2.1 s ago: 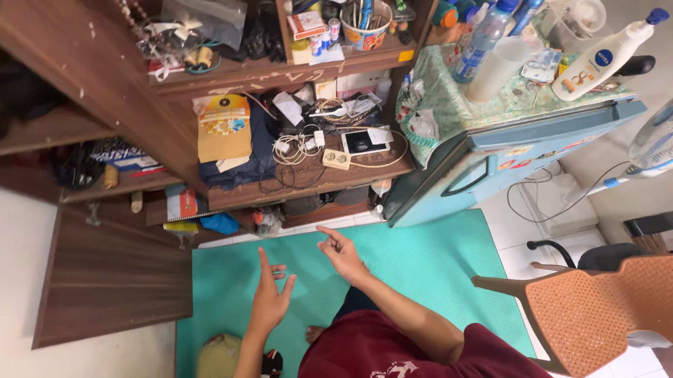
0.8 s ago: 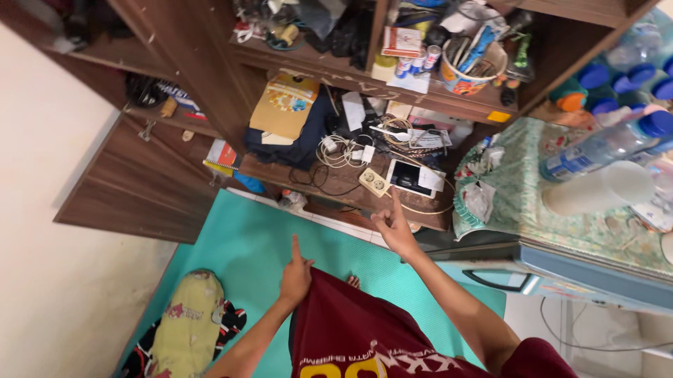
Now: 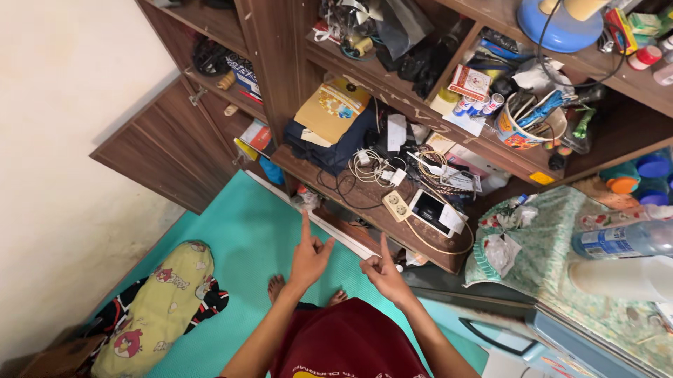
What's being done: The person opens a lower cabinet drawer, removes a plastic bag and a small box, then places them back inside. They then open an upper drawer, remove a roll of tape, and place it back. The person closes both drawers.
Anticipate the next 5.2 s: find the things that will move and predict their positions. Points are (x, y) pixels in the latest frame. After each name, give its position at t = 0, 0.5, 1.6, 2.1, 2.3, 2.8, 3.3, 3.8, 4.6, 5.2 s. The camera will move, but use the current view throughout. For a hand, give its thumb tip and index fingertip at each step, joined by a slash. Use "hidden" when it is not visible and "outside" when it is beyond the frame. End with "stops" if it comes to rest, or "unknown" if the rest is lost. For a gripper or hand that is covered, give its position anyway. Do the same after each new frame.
small black oval gadget: hidden hidden hidden hidden hidden (474, 203) (461, 202) (427, 223) (416, 208) (416, 208)
left hand: (331, 242)/(299, 212) (337, 241)/(322, 211) (346, 239)/(335, 205) (355, 240)/(347, 207) (355, 242)/(348, 212) (347, 241)/(339, 211) (329, 246)/(317, 221) (342, 232)/(335, 206) (313, 170)/(309, 150) (307, 160)/(311, 143)
right hand: (363, 264)/(387, 235) (362, 262)/(367, 237) (374, 250)/(395, 227) (398, 243)/(406, 232) (425, 238)/(428, 237) (468, 199)/(483, 205) (456, 198)/(474, 197) (422, 224)/(435, 220) (363, 195)/(378, 186) (354, 193)/(364, 183)

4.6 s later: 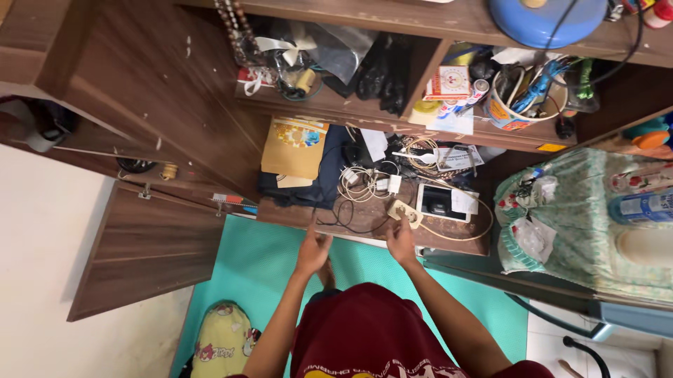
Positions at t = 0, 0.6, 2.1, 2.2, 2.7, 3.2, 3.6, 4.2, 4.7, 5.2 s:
long folded white paper: (373, 144) (373, 144) (379, 139) (378, 142) (326, 132) (284, 130) stops
white plastic spoon: (417, 156) (417, 156) (417, 156) (417, 156) (417, 156) (423, 151) (420, 153) (361, 140) stops
left hand: (330, 237)/(312, 216) (312, 219)/(305, 198) (310, 229)/(303, 208) (309, 229)/(303, 207) (310, 226)/(300, 203) (307, 228)/(297, 205) (307, 231)/(299, 208) stops
right hand: (389, 227)/(398, 209) (378, 229)/(382, 211) (379, 148)/(393, 142) (381, 147)/(389, 146) (327, 139)/(326, 135) (399, 147)/(410, 143) (399, 151)/(400, 153) (353, 164)/(359, 152) (369, 231)/(372, 218) (373, 245)/(376, 234)

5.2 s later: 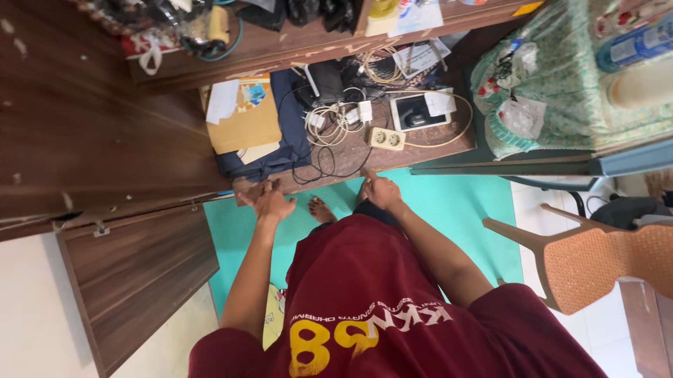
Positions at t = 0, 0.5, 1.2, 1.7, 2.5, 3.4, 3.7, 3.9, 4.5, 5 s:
left hand: (293, 200)/(276, 180) (295, 201)/(279, 184) (296, 202)/(280, 182) (294, 199)/(280, 183) (294, 198)/(282, 185) (298, 202)/(278, 179) (298, 195)/(280, 177) (311, 190)/(300, 178) (394, 191)/(388, 178) (420, 199)/(413, 187)
right hand: (366, 185)/(365, 173) (363, 185)/(366, 180) (358, 180)/(361, 174) (358, 182)/(364, 173) (357, 183)/(363, 179) (358, 182)/(363, 177) (358, 172)/(355, 166) (403, 131)/(399, 130) (475, 127)/(491, 122) (488, 104)/(498, 107)

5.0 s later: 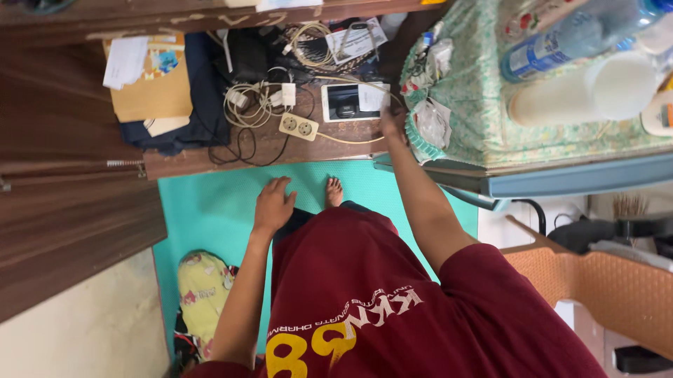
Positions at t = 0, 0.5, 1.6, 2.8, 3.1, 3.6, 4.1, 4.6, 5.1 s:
square white paper slip: (372, 97) (376, 101) (313, 46) stops
left hand: (294, 193)/(289, 179) (290, 197)/(283, 185) (269, 192)/(261, 180) (276, 269)/(250, 248) (267, 326)/(231, 310) (254, 339)/(214, 323) (264, 334)/(226, 313) (292, 337)/(261, 306) (301, 339)/(275, 305)
right hand: (383, 94)/(398, 97) (387, 104)/(384, 104) (312, 81)/(304, 91) (322, 204)/(319, 207) (292, 251)/(288, 246) (269, 319)/(270, 277) (272, 322)/(275, 279) (311, 324)/(324, 283) (319, 328)/(333, 292)

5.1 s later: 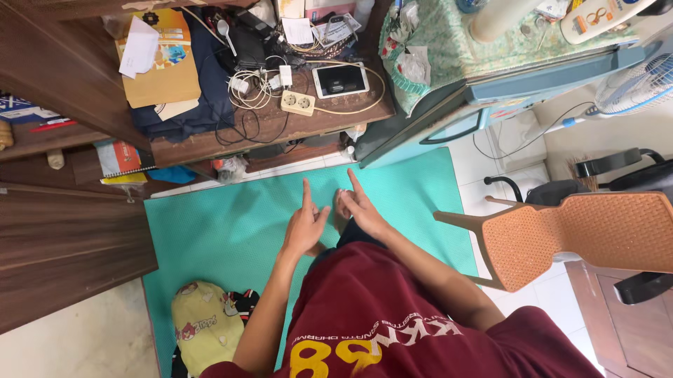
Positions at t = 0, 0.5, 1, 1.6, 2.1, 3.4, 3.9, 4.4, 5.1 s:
left hand: (328, 210)/(300, 178) (326, 207)/(297, 179) (333, 155)/(304, 127) (329, 96)/(289, 76) (326, 133)/(289, 129) (244, 110)/(234, 107) (199, 88)/(193, 82) (213, 90)/(206, 81) (205, 83)/(200, 82)
right hand: (343, 192)/(350, 169) (342, 184)/(345, 163) (344, 129)/(345, 110) (326, 77)/(325, 36) (311, 95)/(305, 87) (236, 36)/(227, 16) (231, 22)/(235, 21) outside outside

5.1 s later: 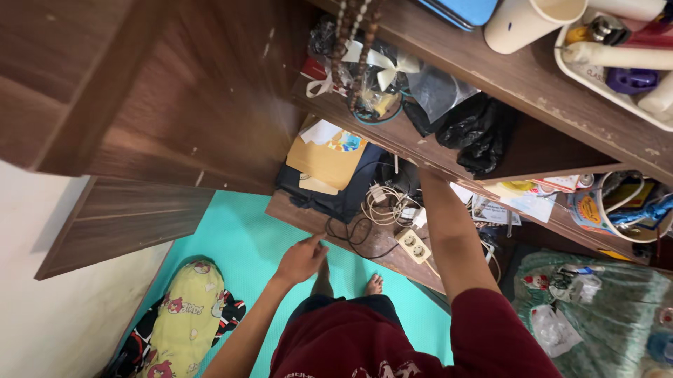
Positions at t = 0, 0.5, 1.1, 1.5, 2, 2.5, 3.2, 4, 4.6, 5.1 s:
red and black tape measure: hidden hidden (411, 239) (407, 332) (408, 376) outside outside outside outside outside
left hand: (326, 250)/(325, 235) (325, 253)/(324, 235) (362, 277)/(363, 256) (410, 340)/(411, 312) outside/(406, 352) outside outside outside outside outside
right hand: (408, 133)/(417, 122) (404, 143)/(412, 129) (398, 243)/(422, 239) (399, 345)/(426, 349) outside outside outside outside outside outside

